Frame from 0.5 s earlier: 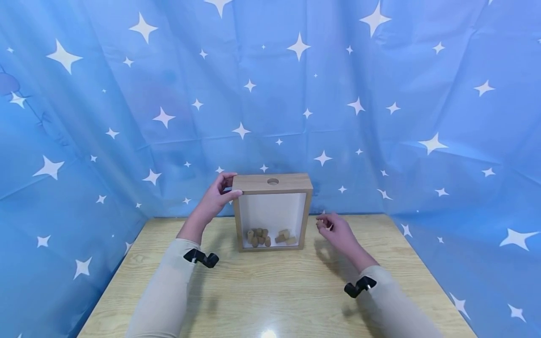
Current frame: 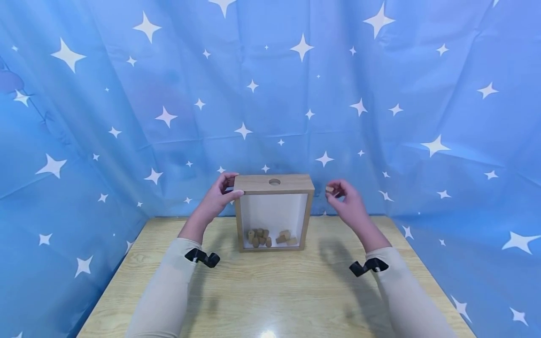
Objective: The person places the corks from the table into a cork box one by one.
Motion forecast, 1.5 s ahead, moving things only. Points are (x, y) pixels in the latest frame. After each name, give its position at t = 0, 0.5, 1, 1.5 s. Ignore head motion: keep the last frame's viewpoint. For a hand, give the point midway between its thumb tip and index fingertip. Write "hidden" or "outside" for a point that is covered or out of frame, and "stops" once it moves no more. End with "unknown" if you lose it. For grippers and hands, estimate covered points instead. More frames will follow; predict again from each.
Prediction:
small tan cork: (330, 190) (314, 173) (293, 173) (280, 175)
right hand: (333, 191) (317, 174) (298, 173) (285, 176)

